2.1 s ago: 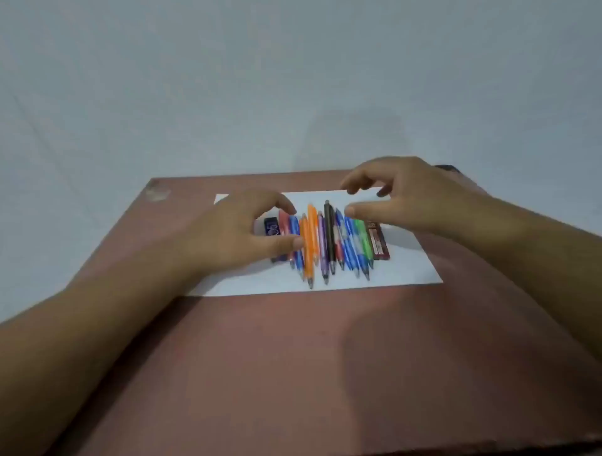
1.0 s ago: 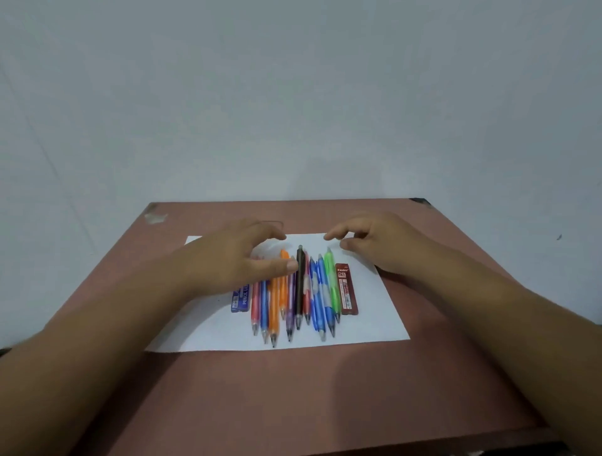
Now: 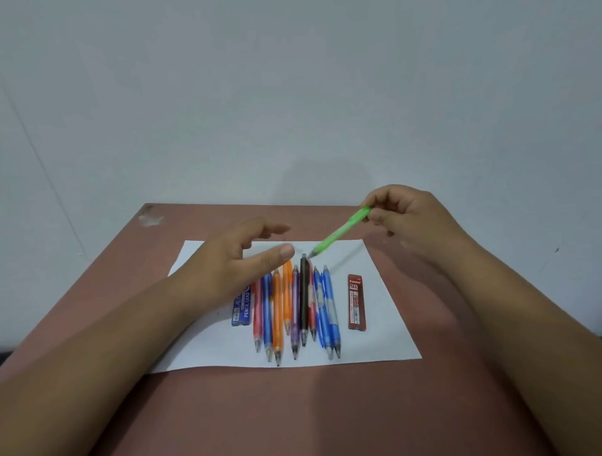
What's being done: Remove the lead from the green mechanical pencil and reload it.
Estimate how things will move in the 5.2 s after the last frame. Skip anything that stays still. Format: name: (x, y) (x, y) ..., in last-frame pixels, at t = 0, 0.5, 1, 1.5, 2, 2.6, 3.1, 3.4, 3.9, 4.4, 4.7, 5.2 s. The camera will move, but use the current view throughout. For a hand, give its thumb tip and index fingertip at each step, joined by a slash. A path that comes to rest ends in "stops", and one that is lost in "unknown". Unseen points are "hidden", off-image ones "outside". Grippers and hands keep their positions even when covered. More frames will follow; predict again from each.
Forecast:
green mechanical pencil: (340, 232) (267, 228) (264, 228) (261, 235) (262, 236) (263, 237) (262, 237) (263, 237) (268, 237) (297, 224) (298, 240) (298, 243)
small clear pencil cap: (368, 208) (309, 228) (327, 217) (325, 241) (326, 248) stops
small white pencil eraser: hidden hidden (304, 221) (303, 228) (303, 230) (306, 232) (329, 242) (327, 259) stops
left hand: (286, 245)/(291, 228) (252, 236)/(262, 236) (247, 234)/(254, 238) (252, 238)/(258, 235) (255, 239)/(259, 236) (254, 240)/(261, 236) (252, 239)/(259, 236) (254, 240)/(260, 237) (260, 240)/(267, 238) (257, 233)/(258, 221) (260, 243)/(261, 236) (262, 243)/(262, 244)
right hand: (371, 214)/(363, 209) (308, 228)/(305, 223) (332, 214)/(326, 211) (329, 237)/(317, 235) (323, 238)/(318, 224) (308, 231)/(307, 234) (329, 238)/(329, 243) (328, 253)/(331, 257) (310, 235)/(306, 223) (336, 219)/(330, 217) (336, 231)/(331, 232) (332, 236)/(328, 232)

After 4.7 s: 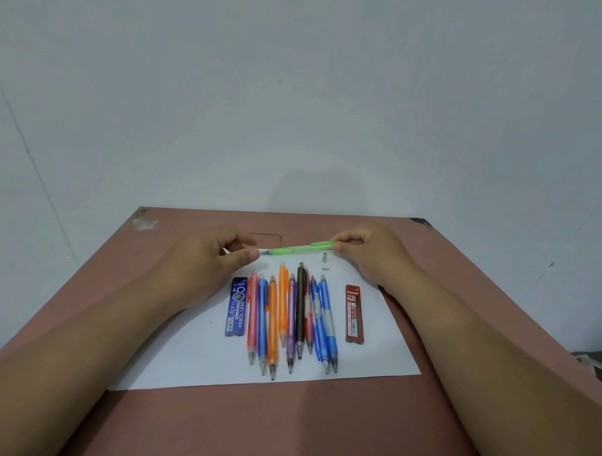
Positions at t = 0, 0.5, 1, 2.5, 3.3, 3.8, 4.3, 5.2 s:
red pencil lead case: (354, 314) (354, 314) (354, 314) (309, 253) (302, 256) (296, 268) (295, 273) (305, 236)
left hand: (257, 250)/(257, 243) (259, 251)/(259, 252) (256, 243)/(254, 256) (295, 251)/(304, 249) (268, 217)/(277, 218) (279, 226)/(302, 224) (282, 231)/(284, 226) (249, 207)/(298, 253)
right hand: (334, 240)/(329, 241) (330, 246)/(326, 241) (362, 292)/(346, 276) (325, 234)/(315, 218) (306, 237)/(289, 244) (297, 247)/(273, 252) (293, 249)/(271, 255) (318, 238)/(301, 226)

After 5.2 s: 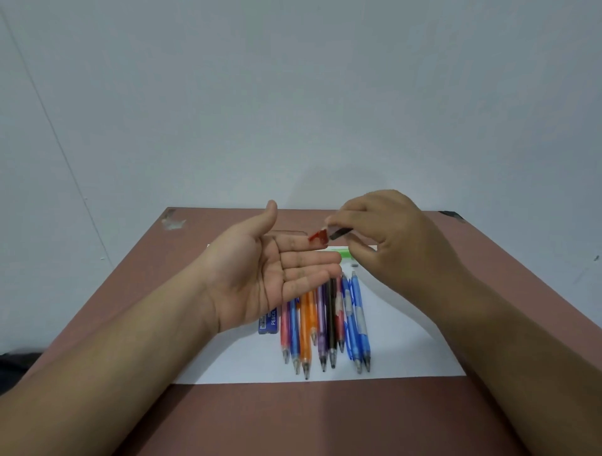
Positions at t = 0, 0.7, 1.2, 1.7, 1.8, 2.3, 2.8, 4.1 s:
red pencil lead case: (334, 232) (326, 237) (329, 239) (332, 232) (338, 226) (332, 233) (340, 233) (354, 224)
thin pencil lead: hidden hidden hidden hidden hidden (308, 259) (306, 246) (318, 231)
left hand: (279, 203)/(329, 250) (310, 244)/(325, 250) (308, 235)/(324, 250) (305, 228)/(322, 248) (301, 219)/(322, 249) (281, 202)/(323, 249) (276, 193)/(314, 232) (308, 231)/(302, 235)
right hand: (348, 233)/(330, 221) (346, 241)/(316, 189) (353, 239)/(321, 213) (353, 238)/(326, 199) (354, 230)/(334, 169) (350, 245)/(330, 215) (349, 233)/(329, 215) (355, 230)/(341, 208)

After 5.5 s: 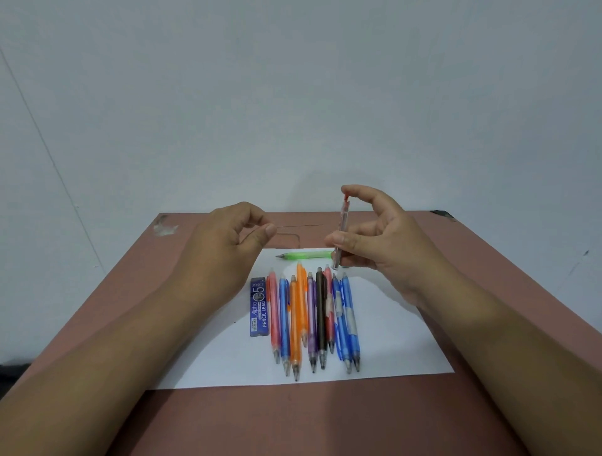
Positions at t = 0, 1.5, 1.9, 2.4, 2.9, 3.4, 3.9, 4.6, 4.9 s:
green mechanical pencil: (312, 255) (312, 255) (312, 255) (312, 255) (333, 254) (323, 240) (299, 220) (305, 216) (307, 216)
red pencil lead case: (341, 231) (385, 298) stops
thin pencil lead: (298, 226) (309, 243) (314, 245) (337, 227) (349, 220) (352, 216) (355, 200) (348, 199) (343, 201)
left hand: (273, 223)/(272, 228) (293, 241)/(284, 247) (305, 241)/(299, 246) (292, 224)/(295, 224) (322, 251)/(316, 246) (303, 243)/(295, 240) (294, 230)/(293, 225) (299, 228)/(306, 217) (300, 227)/(308, 216)
right hand: (332, 234)/(341, 188) (332, 248)/(327, 235) (324, 249)/(320, 250) (346, 237)/(338, 239) (354, 229)/(348, 228) (355, 226)/(350, 227) (349, 215)/(345, 211) (337, 215)/(331, 201) (334, 217)/(331, 201)

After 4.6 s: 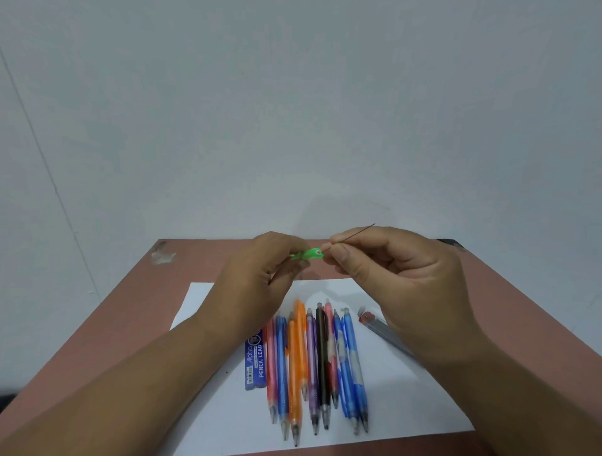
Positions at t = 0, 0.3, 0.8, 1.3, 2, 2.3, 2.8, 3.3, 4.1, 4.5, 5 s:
green mechanical pencil: (305, 255) (307, 255) (309, 258) (310, 260) (314, 257) (305, 252) (301, 255) (301, 256) (306, 266) (308, 267) (312, 268)
small white pencil eraser: (345, 308) (345, 308) (345, 308) (345, 308) (345, 308) (345, 308) (343, 307) (345, 287) (341, 258) stops
thin pencil lead: (352, 236) (346, 239) (344, 241) (339, 244) hidden hidden hidden hidden hidden hidden hidden
left hand: (300, 261)/(307, 249) (301, 260)/(310, 248) (306, 265)/(315, 251) (308, 267)/(314, 255) (311, 269)/(317, 258) (299, 263)/(306, 250) (295, 261)/(301, 252) (296, 263)/(303, 250) (295, 269)/(309, 257) (296, 271)/(308, 257) (301, 273)/(311, 263)
right hand: (340, 252)/(334, 237) (337, 255)/(334, 239) (335, 256)/(330, 246) (337, 254)/(331, 244) (342, 255)/(334, 237) (359, 253)/(350, 248) (345, 298)/(339, 299) (350, 283)/(346, 290) (348, 258)/(341, 251) (349, 259)/(341, 257) (349, 258)/(345, 257)

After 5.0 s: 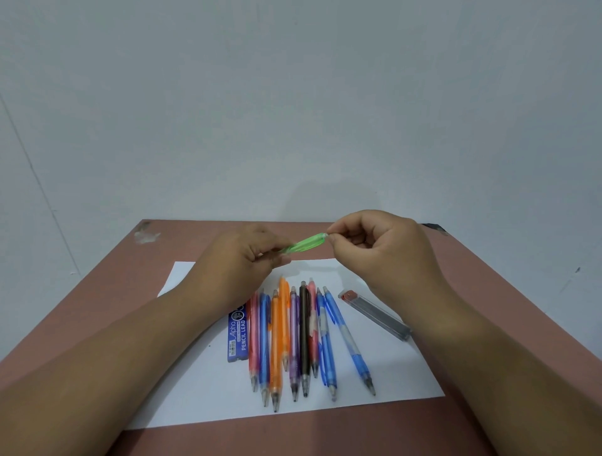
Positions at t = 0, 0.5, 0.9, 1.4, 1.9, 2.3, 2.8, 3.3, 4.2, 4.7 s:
green mechanical pencil: (296, 247) (297, 249) (290, 244) (290, 246) (291, 248) (291, 247) (294, 248) (294, 247) (327, 245) (361, 235)
small clear pencil cap: (341, 293) (341, 293) (341, 293) (337, 292) (333, 277) (336, 231) (327, 236) (326, 235) (360, 212) (396, 190)
left hand: (286, 253)/(296, 243) (281, 253)/(294, 243) (276, 248)/(288, 234) (276, 249)/(288, 238) (280, 252)/(290, 239) (282, 252)/(291, 241) (280, 253)/(291, 244) (280, 253)/(293, 242) (317, 259)/(329, 253) (280, 225)/(297, 257)
right hand: (332, 237)/(328, 235) (335, 243)/(324, 239) (356, 259)/(345, 262) (334, 289)/(333, 290) (331, 273)/(335, 281) (344, 231)/(334, 228) (335, 232)/(330, 226) (332, 234)/(329, 227) (346, 208)/(324, 221) (397, 182)/(366, 195)

